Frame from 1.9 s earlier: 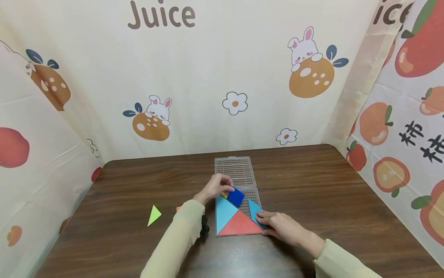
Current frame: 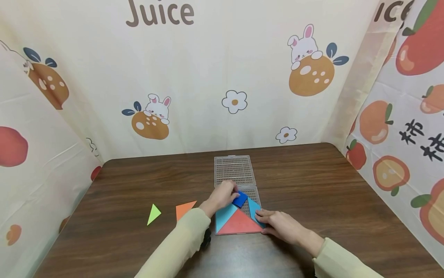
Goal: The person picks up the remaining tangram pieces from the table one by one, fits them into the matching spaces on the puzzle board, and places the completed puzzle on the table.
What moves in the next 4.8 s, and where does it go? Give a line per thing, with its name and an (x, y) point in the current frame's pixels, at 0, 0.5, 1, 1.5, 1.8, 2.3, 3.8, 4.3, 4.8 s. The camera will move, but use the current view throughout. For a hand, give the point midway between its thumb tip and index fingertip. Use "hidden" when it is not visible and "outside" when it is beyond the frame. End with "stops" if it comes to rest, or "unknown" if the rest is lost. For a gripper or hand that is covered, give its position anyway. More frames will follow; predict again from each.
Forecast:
lime green triangle tangram piece: (154, 213) (154, 213) (154, 213) (154, 213) (154, 213) (154, 213) (152, 212) (155, 210) (165, 205)
left hand: (239, 195) (243, 207) (241, 208) (240, 208) (236, 207) (217, 204) (173, 218) stops

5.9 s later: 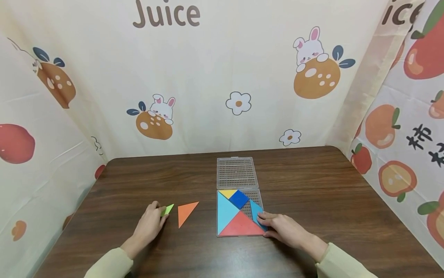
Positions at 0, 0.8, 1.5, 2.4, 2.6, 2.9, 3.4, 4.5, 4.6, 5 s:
lime green triangle tangram piece: (168, 209) (166, 212) (164, 209) (164, 206) (166, 208) (168, 208) (178, 206) (215, 203) (218, 203) (233, 202)
left hand: (166, 215) (161, 213) (162, 210) (161, 211) (162, 210) (163, 207) (173, 205) (212, 201) (215, 200) (229, 201)

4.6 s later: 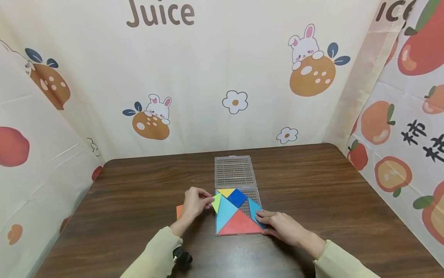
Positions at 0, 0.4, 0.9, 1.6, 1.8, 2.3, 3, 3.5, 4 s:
lime green triangle tangram piece: (216, 202) (231, 201) (242, 205) (246, 207) stops
left hand: (213, 200) (227, 200) (240, 203) (244, 205) (244, 206) (244, 207) (243, 207) (240, 206) (226, 208)

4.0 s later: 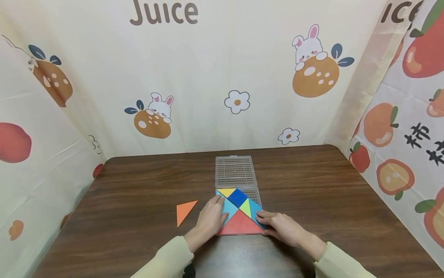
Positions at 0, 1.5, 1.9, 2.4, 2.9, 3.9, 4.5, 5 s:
orange triangle tangram piece: (183, 211) (191, 207) (195, 207) (197, 207) (197, 207) (196, 207) (195, 206) (197, 203)
left hand: (226, 208) (200, 218) (200, 221) (199, 220) (196, 210) (194, 210) (192, 208) (192, 202)

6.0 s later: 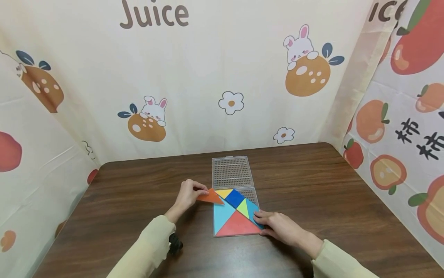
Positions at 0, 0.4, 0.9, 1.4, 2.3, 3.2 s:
orange triangle tangram piece: (211, 197) (223, 196) (233, 192) (243, 191) (247, 191) hidden
left hand: (208, 193) (219, 190) (232, 187) (242, 184) (247, 186) unknown

